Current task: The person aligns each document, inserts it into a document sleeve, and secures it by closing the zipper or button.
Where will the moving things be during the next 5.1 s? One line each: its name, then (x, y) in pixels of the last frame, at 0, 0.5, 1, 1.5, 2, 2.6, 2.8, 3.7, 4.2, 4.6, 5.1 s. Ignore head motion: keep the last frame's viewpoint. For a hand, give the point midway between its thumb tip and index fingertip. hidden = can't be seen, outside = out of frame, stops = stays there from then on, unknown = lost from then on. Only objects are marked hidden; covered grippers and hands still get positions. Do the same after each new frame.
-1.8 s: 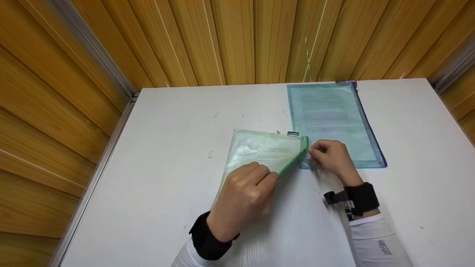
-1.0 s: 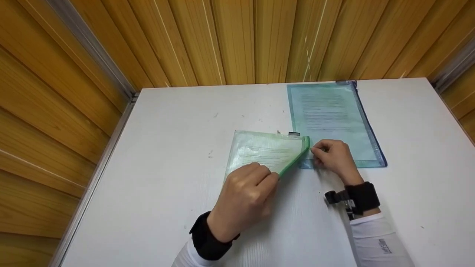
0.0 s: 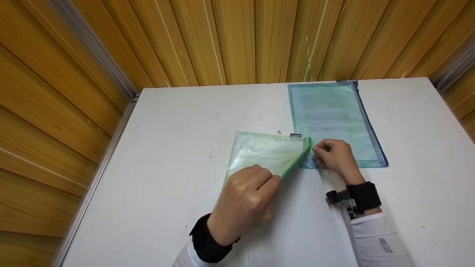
left hand: (278, 185) (280, 186) (279, 187) (281, 188) (281, 190) (280, 191) (280, 192) (283, 196) (282, 195) (282, 192) (285, 188)
right hand: (318, 153) (319, 152) (321, 152) (321, 152) (323, 151) (324, 150) (325, 150) (329, 148) (324, 149) (321, 151) (313, 156)

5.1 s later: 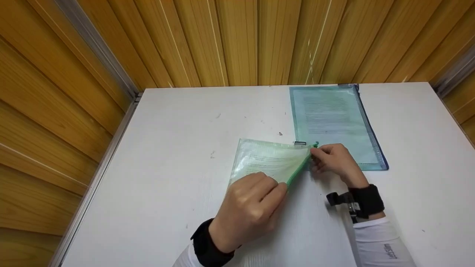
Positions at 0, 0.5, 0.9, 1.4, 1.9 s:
green mesh zipper sleeve with document: (262, 180) (264, 180) (266, 175) (266, 168) hidden
left hand: (287, 190) (301, 193) (314, 198) (317, 214) unknown
right hand: (314, 158) (305, 170) (301, 174) (305, 175) unknown

